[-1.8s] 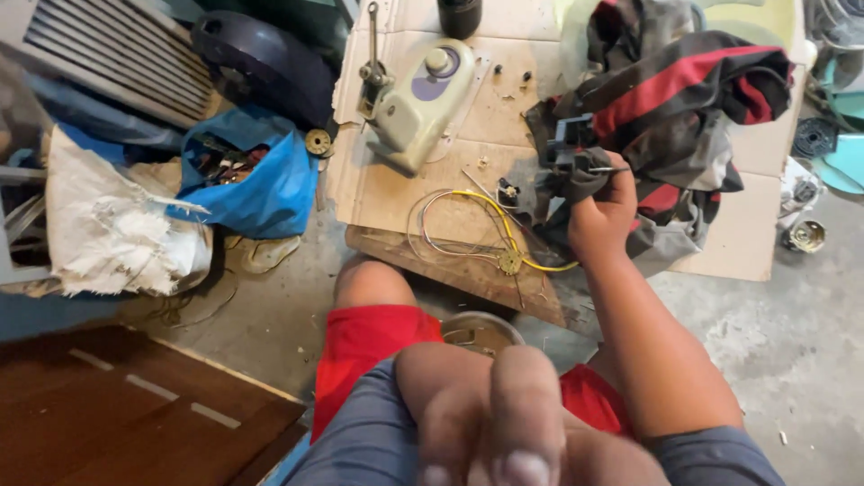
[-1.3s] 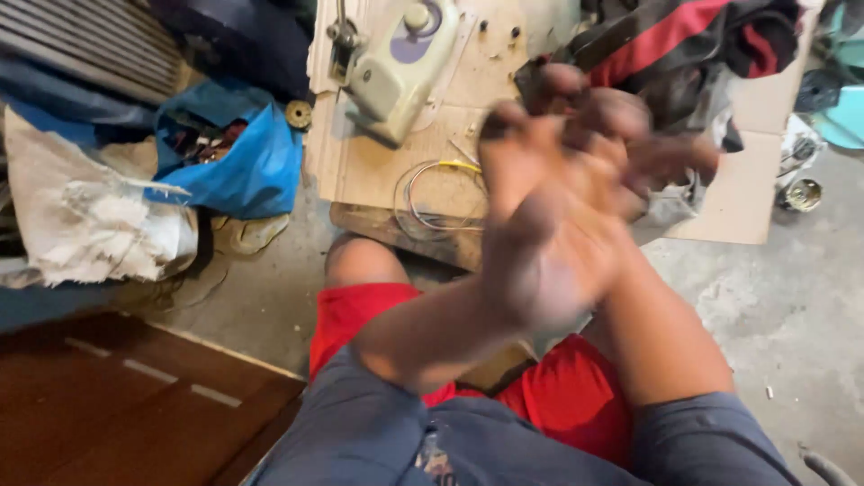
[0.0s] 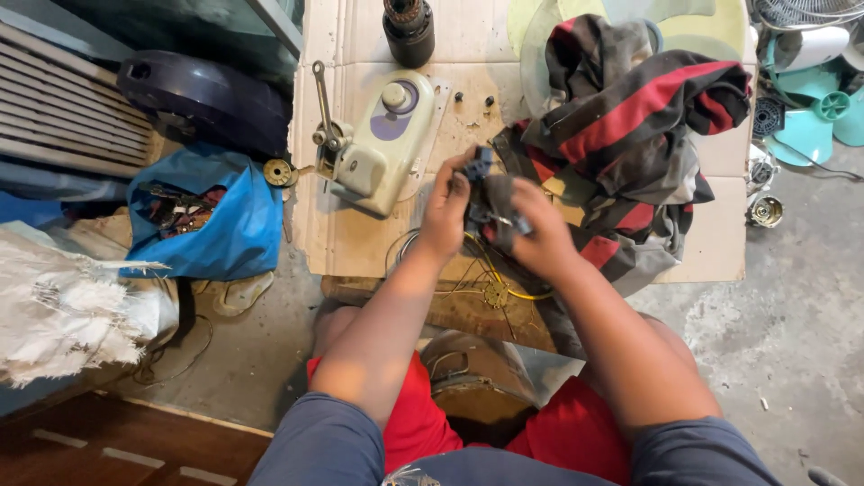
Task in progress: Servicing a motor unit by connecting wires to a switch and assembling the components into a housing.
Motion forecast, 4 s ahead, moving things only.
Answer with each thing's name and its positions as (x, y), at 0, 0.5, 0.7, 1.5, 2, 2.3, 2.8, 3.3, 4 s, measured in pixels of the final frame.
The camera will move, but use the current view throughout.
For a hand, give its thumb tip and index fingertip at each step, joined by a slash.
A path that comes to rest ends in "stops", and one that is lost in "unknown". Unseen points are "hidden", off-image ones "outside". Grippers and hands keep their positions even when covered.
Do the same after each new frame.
black plastic gearbox housing: (479, 178) (494, 187) (489, 187) (489, 195) (488, 195) (495, 198) (497, 189) (477, 192) (487, 190)
left hand: (458, 173)/(473, 153) (473, 179)/(494, 159) (465, 172)/(488, 159) (461, 176)/(489, 163) (462, 177)/(490, 164) (473, 180)/(497, 167) (476, 176)/(497, 156) (450, 172)/(477, 150) (464, 174)/(485, 166)
right hand: (506, 225)/(510, 202) (502, 227)/(504, 210) (500, 219)/(509, 206) (489, 225)/(500, 206) (493, 218)/(487, 209) (495, 215)/(505, 218) (504, 214)/(506, 199) (523, 209)/(529, 191) (486, 226)/(488, 196)

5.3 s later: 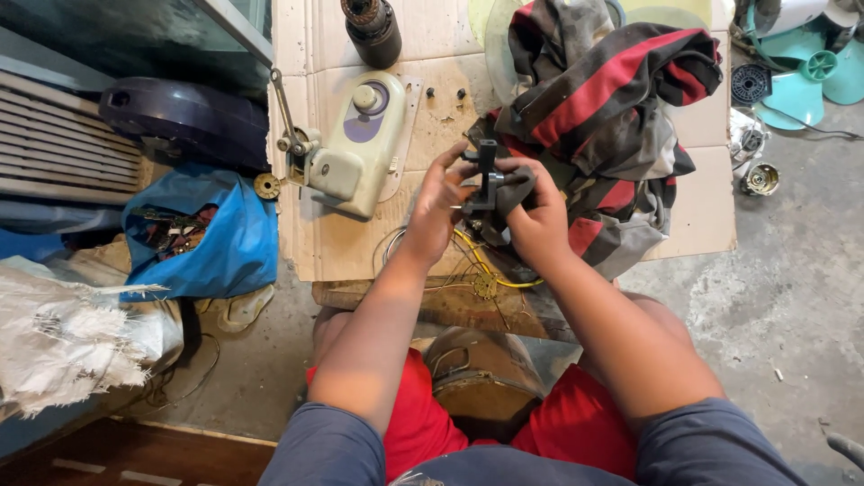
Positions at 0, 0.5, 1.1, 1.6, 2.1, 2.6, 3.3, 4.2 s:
black plastic gearbox housing: (486, 175) (464, 174) (460, 203) (471, 206) (453, 233) (447, 255) (460, 228) (458, 222)
red, black and grey cloth: (601, 124) (601, 126) (603, 126) (602, 126) (596, 127) (589, 137) (603, 118) (593, 107)
left hand: (460, 184)/(462, 142) (464, 181)/(447, 146) (467, 220)/(463, 177) (472, 222)/(475, 179) (460, 256)/(465, 212) (446, 276)/(460, 238) (472, 245)/(474, 204) (471, 240)/(475, 199)
right hand: (494, 188)/(498, 181) (471, 213)/(477, 184) (528, 190)/(525, 193) (503, 207)/(508, 194) (539, 218)/(544, 210) (518, 250)/(514, 235) (502, 229)/(502, 218) (507, 220)/(500, 224)

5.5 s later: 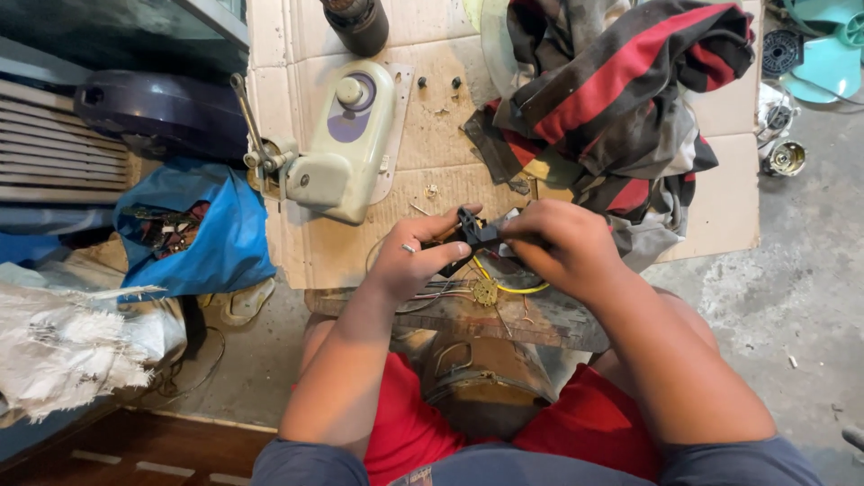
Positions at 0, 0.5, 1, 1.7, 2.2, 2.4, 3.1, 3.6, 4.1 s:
black plastic gearbox housing: (462, 240) (462, 244) (465, 234) (455, 206) (469, 212) (468, 219) (439, 208) (468, 231) (479, 223)
left hand: (464, 249)/(471, 216) (458, 239)/(485, 212) (469, 241)/(477, 203) (454, 218)/(453, 172) (467, 220)/(470, 194) (480, 230)/(471, 189) (446, 212)/(433, 187) (474, 228)/(477, 196) (488, 241)/(469, 192)
right hand: (515, 235)/(509, 232) (514, 235)/(504, 239) (512, 222)/(508, 221) (524, 210)/(528, 197) (498, 222)/(483, 218) (528, 193)/(529, 181) (490, 214)/(474, 213) (490, 235)/(481, 203) (546, 232)/(553, 208)

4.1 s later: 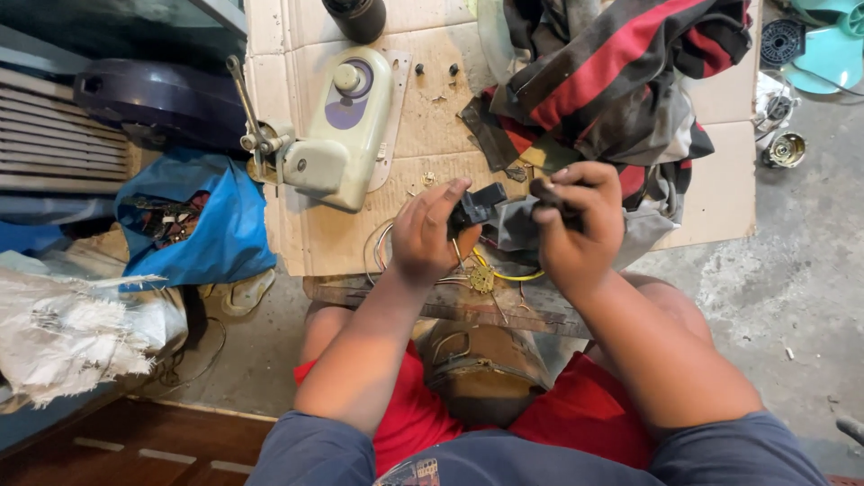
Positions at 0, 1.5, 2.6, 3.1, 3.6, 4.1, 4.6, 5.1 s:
black plastic gearbox housing: (474, 208) (439, 204) (433, 191) (417, 184) (442, 196) (415, 183) (431, 186) (409, 153)
red, black and grey cloth: (610, 103) (604, 113) (594, 122) (595, 124) (590, 126) (597, 121) (598, 124) (635, 107)
left hand: (483, 225)/(464, 178) (421, 198)/(440, 184) (418, 173)/(442, 167) (393, 175)/(413, 153) (422, 196)/(422, 165) (389, 190)/(386, 161) (403, 189)/(398, 160) (407, 151)/(380, 141)
right hand: (539, 213)/(546, 192) (462, 231)/(441, 218) (453, 246)/(461, 203) (488, 247)/(462, 231) (465, 230)/(461, 193) (460, 244)/(445, 237) (472, 227)/(451, 212) (593, 167)/(592, 153)

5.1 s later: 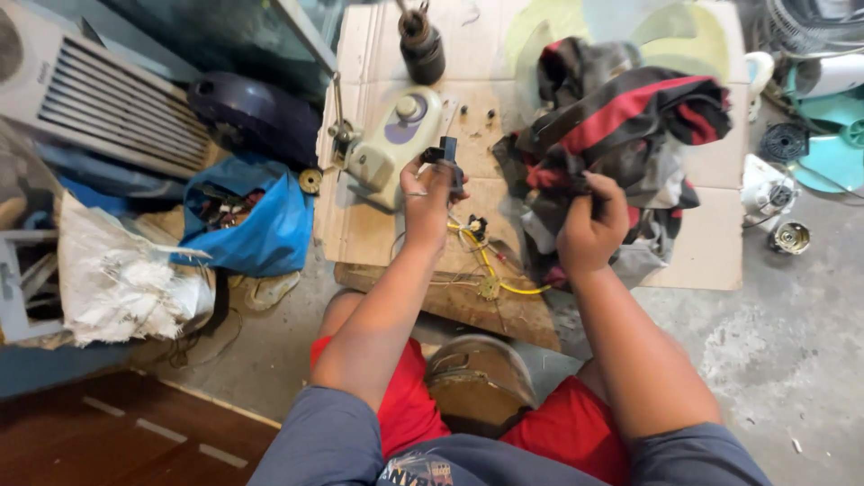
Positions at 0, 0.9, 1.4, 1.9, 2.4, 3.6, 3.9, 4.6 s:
black plastic gearbox housing: (444, 165) (465, 77) (453, 76) stops
red, black and grey cloth: (618, 151) (625, 168) (588, 160) stops
small red-handled screwdriver: hidden hidden hidden (540, 186) (283, 155) (251, 186) (232, 193) (242, 175)
left hand: (444, 163)/(423, 157) (503, 91)/(446, 70) (496, 136)/(474, 103) (372, 166)/(340, 139) (356, 163)/(325, 144) (347, 168)/(321, 147) (350, 167)/(321, 148) (356, 164)/(322, 149)
right hand: (585, 194)/(584, 180) (533, 226)/(527, 199) (513, 252)/(517, 247) (530, 197)/(525, 181) (328, 132)/(278, 115) (256, 177)/(225, 174) (262, 185)/(201, 190) (256, 166)/(210, 147)

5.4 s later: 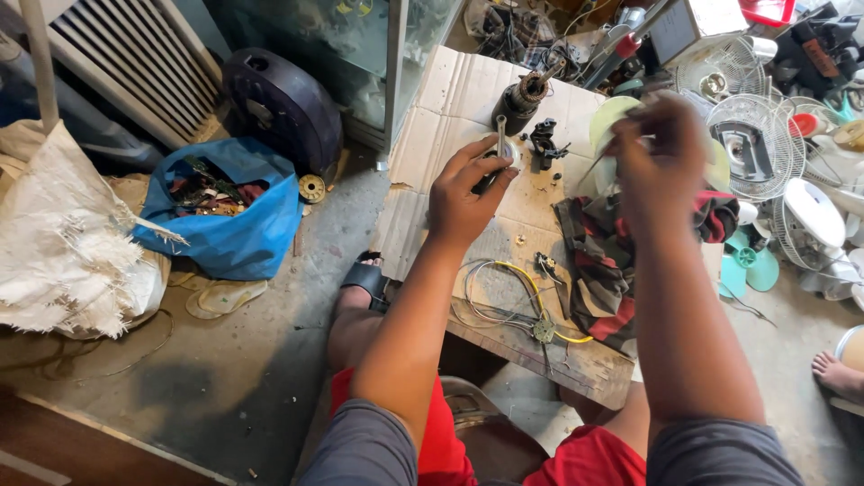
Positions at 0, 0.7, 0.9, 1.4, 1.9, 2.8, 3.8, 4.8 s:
red, black and grey cloth: (628, 250) (628, 250) (628, 250) (628, 250) (628, 250) (628, 250) (643, 245) (653, 243)
metal link arm: (501, 136) (502, 140) (503, 133) (505, 129) (525, 139) (583, 244) (529, 208) (532, 242)
small red-handled screwdriver: (603, 154) (521, 210) stops
left hand: (512, 174)/(507, 164) (516, 167)/(512, 159) (518, 169)/(510, 162) (515, 165)/(498, 162) (463, 148)/(456, 150) (548, 224)/(551, 207) (510, 218)/(518, 207) (525, 269)/(515, 244)
right hand: (619, 127)/(645, 110) (513, 138)/(510, 134) (505, 130)/(505, 122) (499, 128)/(505, 132) (536, 112)/(543, 120) (596, 243)/(596, 237) (555, 288)/(563, 275) (565, 273)/(567, 265)

